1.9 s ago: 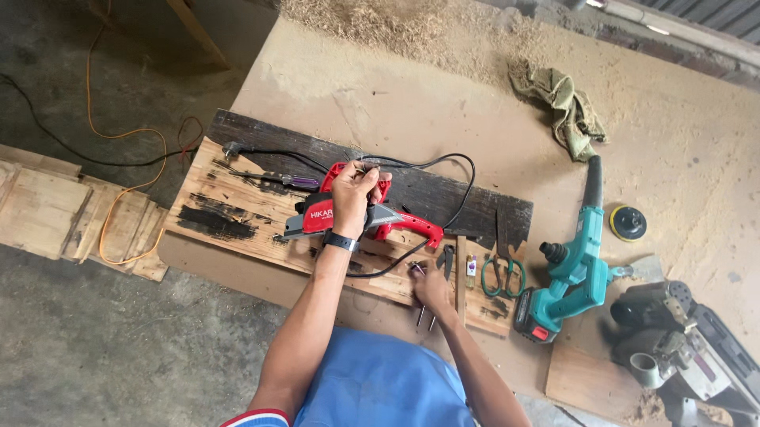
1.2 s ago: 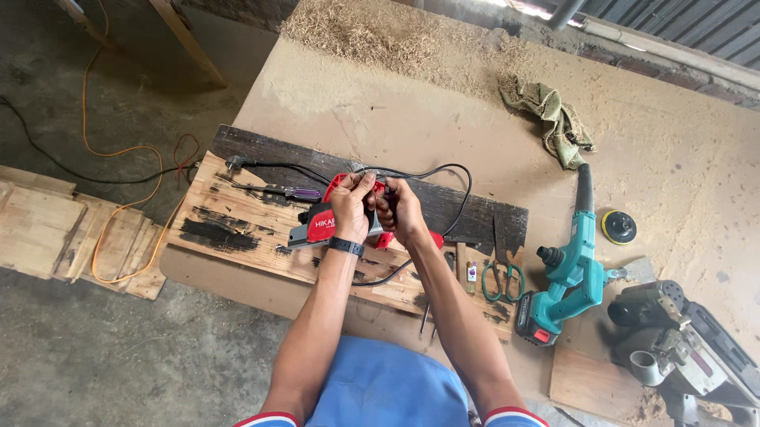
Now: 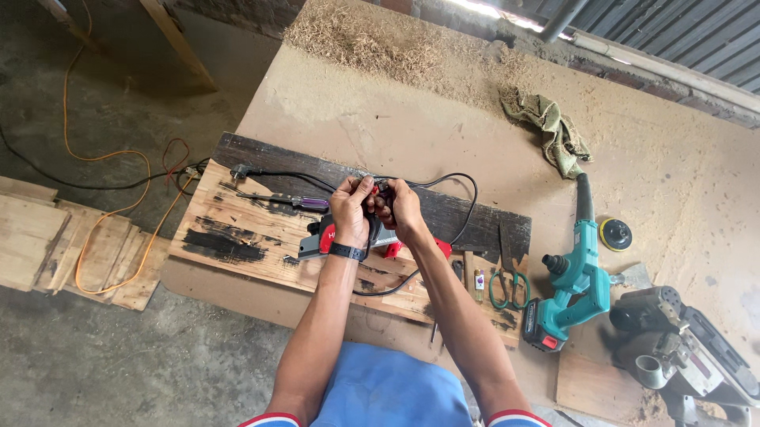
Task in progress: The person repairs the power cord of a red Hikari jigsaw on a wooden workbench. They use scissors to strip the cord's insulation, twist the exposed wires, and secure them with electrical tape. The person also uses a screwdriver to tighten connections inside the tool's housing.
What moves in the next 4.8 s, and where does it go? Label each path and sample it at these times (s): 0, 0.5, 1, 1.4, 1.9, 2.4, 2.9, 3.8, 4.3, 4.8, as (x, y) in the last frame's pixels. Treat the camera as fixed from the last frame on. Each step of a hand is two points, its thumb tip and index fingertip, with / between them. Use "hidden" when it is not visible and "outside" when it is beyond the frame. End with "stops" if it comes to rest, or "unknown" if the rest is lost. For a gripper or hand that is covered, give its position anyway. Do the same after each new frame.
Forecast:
purple lighter: (387, 196) (384, 194) (382, 196) (382, 197) (393, 203) (394, 204) (475, 141) (399, 189) (385, 192) (391, 182)
left hand: (372, 176)/(364, 188) (369, 174)/(363, 188) (366, 176)/(361, 189) (365, 177)/(360, 190) (363, 177)/(357, 189) (377, 181)/(373, 192) (354, 186)/(352, 200) (370, 182)/(368, 193) (372, 190)/(374, 185) (361, 175)/(360, 177)
right hand: (388, 178)/(381, 201) (385, 176)/(378, 199) (381, 179)/(374, 202) (379, 180)/(373, 204) (392, 176)/(379, 193) (402, 210)/(390, 189) (466, 145)/(467, 138) (398, 195)/(389, 183) (393, 200)/(382, 185) (372, 186)/(367, 172)

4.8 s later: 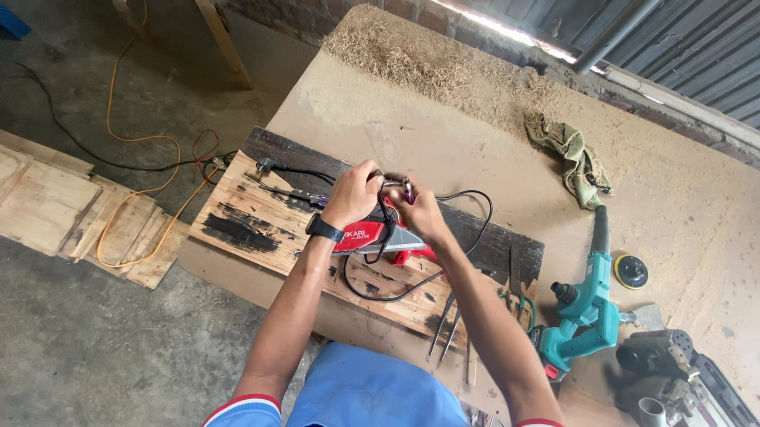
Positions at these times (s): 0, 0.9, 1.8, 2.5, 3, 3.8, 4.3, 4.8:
purple lighter: (408, 191) (413, 222) (413, 238) (408, 246) (425, 235) (429, 232) (415, 233) (421, 232)
left hand: (380, 181)/(379, 183) (352, 269)/(347, 269) (390, 229)/(392, 230) (391, 231)/(385, 232) (401, 191)/(393, 210) (402, 192)/(399, 211) (392, 225)/(395, 222) (404, 212)/(395, 220)
right hand: (390, 193)/(386, 178) (390, 221)/(391, 219) (398, 243)/(397, 238) (397, 253)/(404, 239) (404, 234)/(404, 234) (407, 230)/(406, 232) (399, 235)/(398, 232) (406, 228)/(407, 228)

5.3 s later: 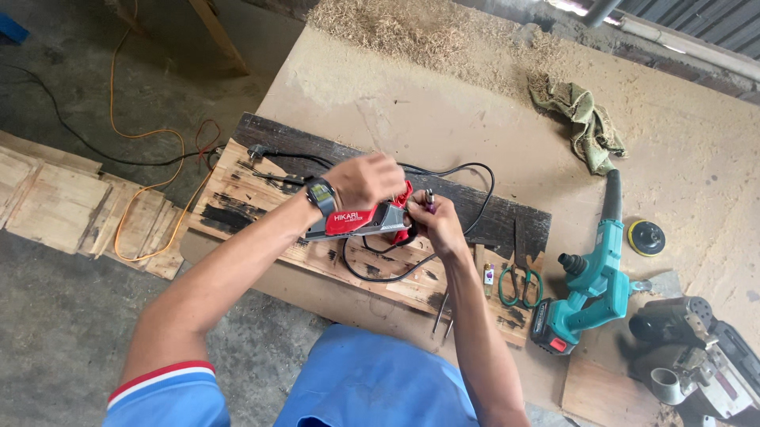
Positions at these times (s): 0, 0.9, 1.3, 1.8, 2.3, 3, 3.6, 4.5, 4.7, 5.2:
purple lighter: (429, 203) (485, 237) (458, 212) (415, 180) (414, 182) (413, 183) (418, 182) (436, 174) (437, 171) (427, 187)
black power cord: (493, 181) (482, 173) (473, 166) (481, 172) stops
left hand: (398, 187)/(398, 188) (393, 167)/(392, 166) (399, 172)/(399, 169) (393, 166)/(396, 164) (391, 166)/(394, 163) (390, 163)/(394, 163) (403, 176)/(400, 170) (398, 177)/(409, 167) stops
right hand: (404, 205)/(405, 209) (477, 230)/(467, 226) (451, 209)/(470, 193) (392, 180)/(397, 176) (398, 180)/(397, 179) (398, 182)/(396, 182) (400, 176)/(399, 179) (417, 169)/(418, 171) (416, 166)/(417, 169) (426, 166)/(422, 173)

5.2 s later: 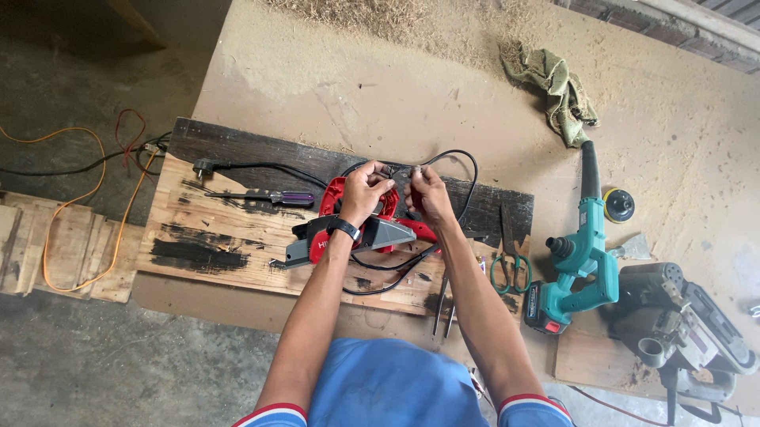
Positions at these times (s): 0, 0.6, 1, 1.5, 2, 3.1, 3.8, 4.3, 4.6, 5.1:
purple lighter: (417, 190) (413, 183) (410, 182) stops
right hand: (414, 167)/(410, 175) (414, 169)/(409, 190) (410, 168)/(404, 187) (407, 169)/(403, 187) (407, 169)/(403, 186) (404, 168)/(401, 188) (405, 169)/(402, 190) (404, 168)/(401, 188) (405, 168)/(402, 187) (407, 163)/(403, 182)

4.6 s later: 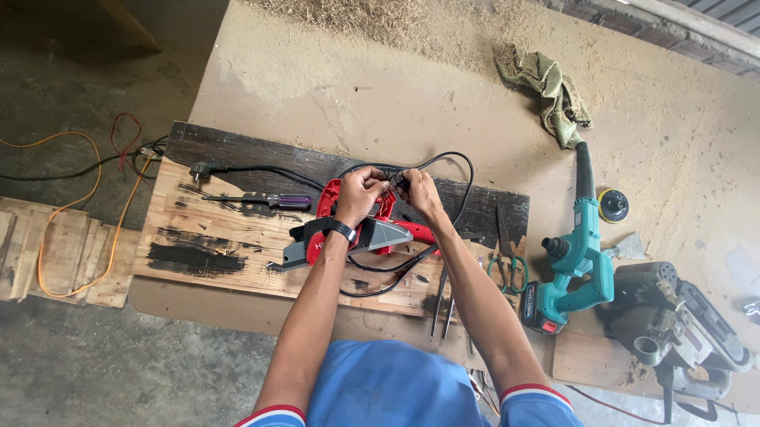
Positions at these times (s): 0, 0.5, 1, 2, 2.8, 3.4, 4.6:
right hand: (402, 170)/(399, 189) (404, 165)/(400, 184) (404, 164)/(400, 183) (404, 168)/(400, 185) (401, 169)/(398, 190) (403, 168)/(401, 185) (402, 192)/(398, 181)

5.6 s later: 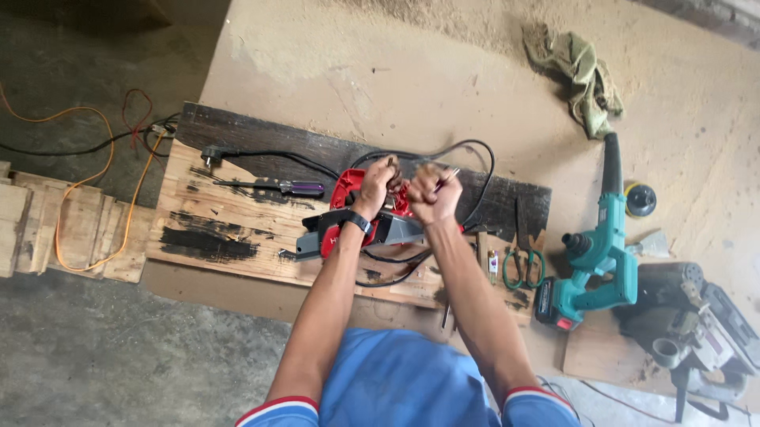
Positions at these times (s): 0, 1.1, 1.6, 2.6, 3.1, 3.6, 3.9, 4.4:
purple lighter: (445, 179) (437, 235) (420, 244) (426, 253) stops
left hand: (394, 167)/(397, 177) (397, 165)/(402, 166) (391, 165)/(393, 160) (380, 177)/(375, 161) (374, 166)/(366, 177) (366, 176)/(354, 179) (367, 175)/(361, 177) (373, 177)/(353, 184)
right hand: (442, 170)/(442, 180) (425, 248)/(427, 235) (429, 237)/(438, 223) (387, 179)/(389, 175) (379, 182)/(381, 179) (371, 187)/(370, 185) stops

